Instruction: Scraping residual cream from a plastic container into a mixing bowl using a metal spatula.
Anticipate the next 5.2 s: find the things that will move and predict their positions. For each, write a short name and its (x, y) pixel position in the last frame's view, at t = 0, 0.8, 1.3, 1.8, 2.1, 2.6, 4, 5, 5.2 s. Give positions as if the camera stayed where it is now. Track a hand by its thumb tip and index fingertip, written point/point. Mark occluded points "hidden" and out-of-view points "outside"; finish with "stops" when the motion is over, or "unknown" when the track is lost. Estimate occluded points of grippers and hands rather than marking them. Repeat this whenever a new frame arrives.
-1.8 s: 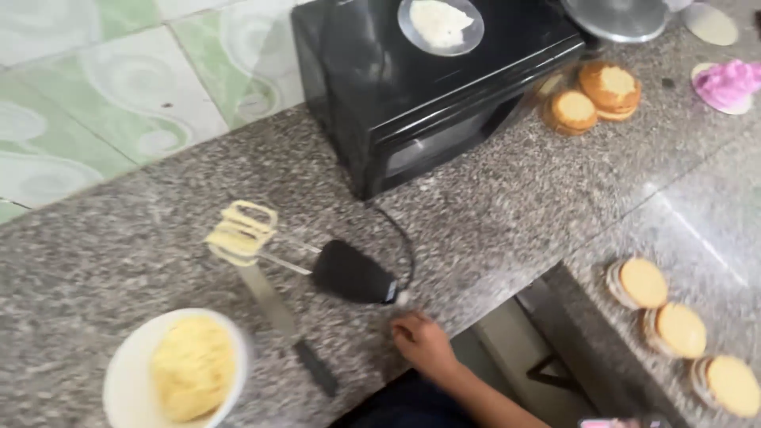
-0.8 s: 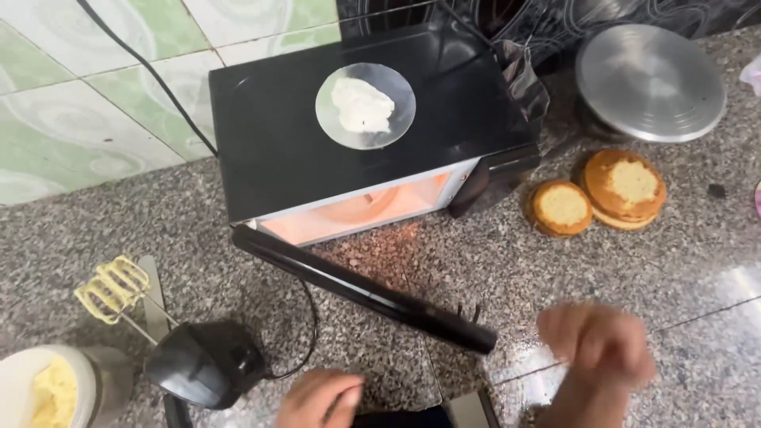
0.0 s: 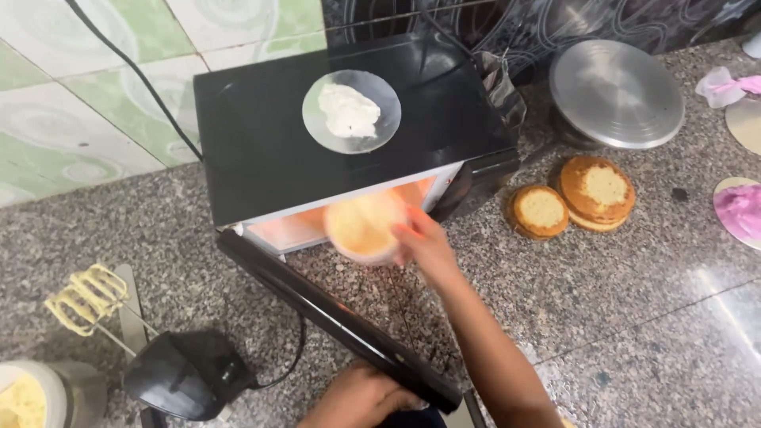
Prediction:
black microwave door: (337, 321) (322, 222) outside stops
clear plastic tub with blue label: (366, 226) (489, 378) outside outside outside outside outside outside outside
metal spatula with black handle: (137, 339) (137, 339) (137, 339) (137, 339) (154, 403) outside outside outside outside
left hand: (411, 402)/(417, 388) (435, 194)/(421, 201) (295, 424)/outside outside outside outside outside outside outside
right hand: (395, 226)/(393, 219) (532, 406)/(539, 370) outside outside/(149, 414) (181, 422)/(196, 386) outside outside outside outside

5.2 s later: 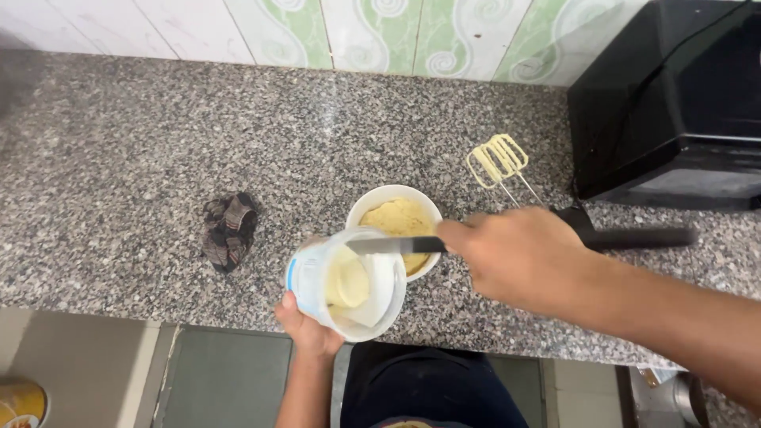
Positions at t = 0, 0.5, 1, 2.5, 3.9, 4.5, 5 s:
clear plastic tub with blue label: (345, 283) (331, 283) (326, 271) (308, 251) (328, 212) (337, 199) (327, 200)
metal spatula with black handle: (523, 241) (502, 235) (471, 255) (507, 198) (530, 187) (532, 196) (515, 203)
left hand: (282, 292)/(317, 249) (272, 282)/(313, 247) (264, 276)/(306, 239) (266, 288)/(274, 204) (264, 205)/(312, 172) (272, 185)/(318, 146) (255, 185)/(304, 151)
right hand: (466, 281)/(443, 262) (439, 274)/(430, 256) (437, 279)/(422, 253) (453, 221)/(445, 210) (478, 227)/(472, 192) (487, 221)/(493, 192) (482, 232)/(472, 202)

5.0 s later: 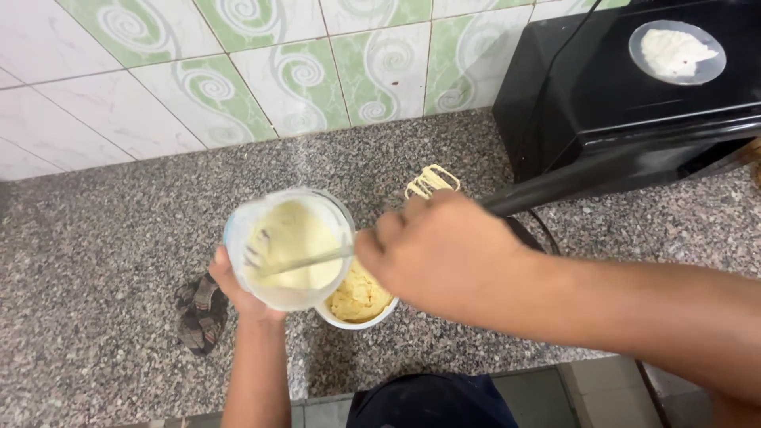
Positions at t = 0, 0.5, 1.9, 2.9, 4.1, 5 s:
clear plastic tub with blue label: (289, 248) (282, 255) (291, 246) (315, 238) (309, 219) (310, 237)
metal spatula with black handle: (470, 214) (468, 189) (446, 215) (470, 220) (422, 258) (408, 263)
left hand: (215, 250)/(260, 209) (213, 271)/(250, 219) (230, 240)/(278, 212) (262, 250)/(294, 184) (256, 239)/(282, 164) (256, 264)/(272, 181)
right hand: (411, 249)/(395, 224) (388, 212)/(389, 207) (342, 226)/(345, 185) (465, 224)/(441, 212) (414, 258)/(411, 249) (404, 264)/(399, 254)

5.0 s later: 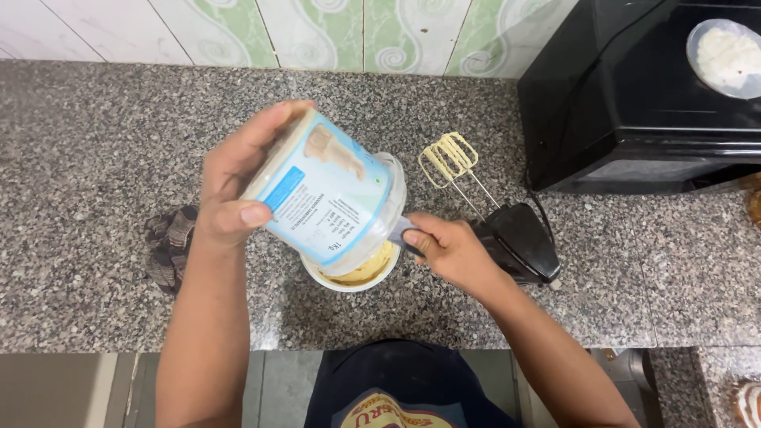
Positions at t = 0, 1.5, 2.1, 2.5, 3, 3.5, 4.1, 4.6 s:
clear plastic tub with blue label: (326, 190) (328, 179) (300, 154) (228, 123) (251, 135) (306, 166) (266, 159) (296, 169)
metal spatula with black handle: (410, 233) (386, 256) (396, 252) (380, 229) (382, 244) (387, 234) (384, 260) (397, 272)
left hand: (262, 211)/(289, 117) (262, 199)/(291, 109) (249, 175)/(271, 97) (166, 139)/(195, 90) (197, 150)/(211, 100) (256, 181)/(273, 117) (216, 172)/(233, 113) (232, 181)/(269, 137)
right hand: (406, 234)/(401, 222) (391, 252)/(379, 253) (403, 254)/(390, 257) (404, 252)/(399, 233) (389, 264)/(386, 239) (391, 260)/(387, 229) (405, 298)/(398, 265) (417, 280)/(407, 299)

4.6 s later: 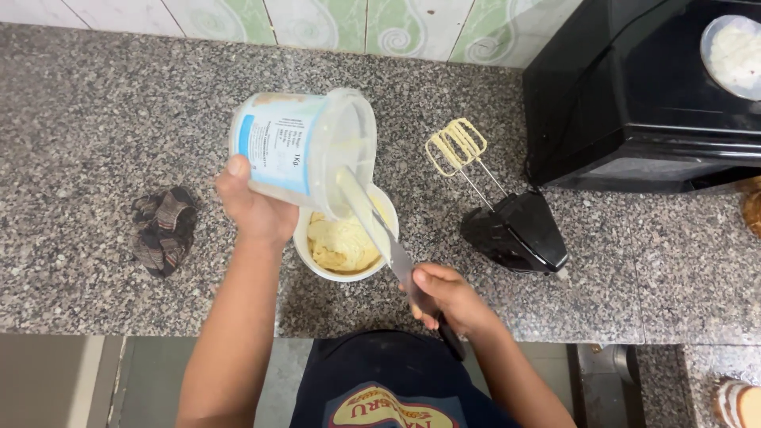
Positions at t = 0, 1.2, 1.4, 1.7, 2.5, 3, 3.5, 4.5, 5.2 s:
clear plastic tub with blue label: (303, 151) (303, 134) (300, 140) (305, 147) (282, 142) (283, 140) (310, 158) (294, 162) (269, 187)
metal spatula with black handle: (401, 262) (406, 281) (414, 247) (413, 227) (428, 267) (416, 275) (411, 218) (435, 263) (469, 272)
left hand: (236, 162)/(275, 115) (245, 135)/(261, 74) (229, 142)/(275, 102) (238, 165)/(287, 126) (223, 170)/(254, 122) (221, 168)/(255, 120) (245, 177)/(285, 137) (220, 186)/(258, 130) (179, 192)/(242, 127)
right hand: (421, 271)/(410, 289) (420, 281)/(403, 294) (430, 263)/(413, 268) (432, 254)/(418, 239) (445, 279)/(431, 277) (437, 289)/(423, 288) (427, 263)/(416, 239) (457, 308)/(440, 304) (492, 327)/(471, 285)

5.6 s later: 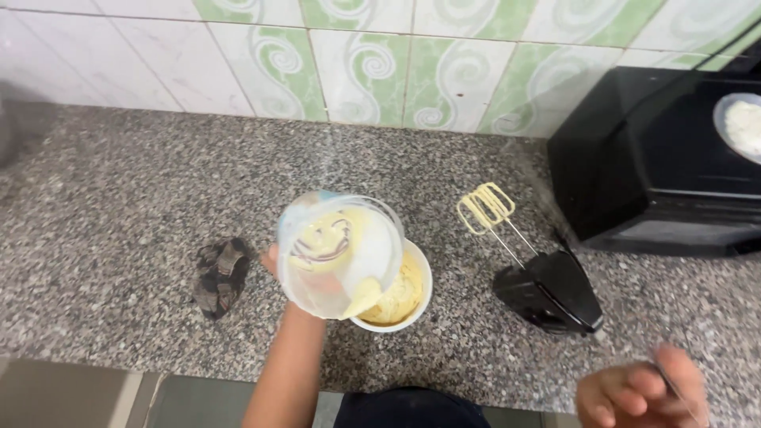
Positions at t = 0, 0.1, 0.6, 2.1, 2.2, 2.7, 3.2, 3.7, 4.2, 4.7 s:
clear plastic tub with blue label: (339, 252) (343, 252) (357, 259) (373, 274) (371, 267) (374, 274) (353, 253) (367, 297) (379, 301) (378, 279)
metal spatula with black handle: (618, 319) (593, 337) (531, 304) (558, 337) (536, 338) (547, 337) (551, 269) (567, 349) (571, 353) (548, 331)
left hand: (267, 247)/(314, 203) (271, 247)/(314, 204) (283, 263)/(327, 218) (307, 246)/(360, 222) (307, 246)/(360, 220) (308, 249)/(360, 222) (287, 266)/(333, 219) (317, 256)/(369, 243) (322, 247)/(376, 246) (324, 245)/(375, 226)
right hand: (662, 412)/(649, 345) (671, 411)/(660, 351) (510, 302)/(504, 275) (486, 314)/(479, 321) (469, 327)/(466, 335) (480, 330)/(470, 333) (559, 237)/(509, 260) (522, 382)/(506, 359) (507, 394)/(507, 365) (473, 317)/(486, 324)

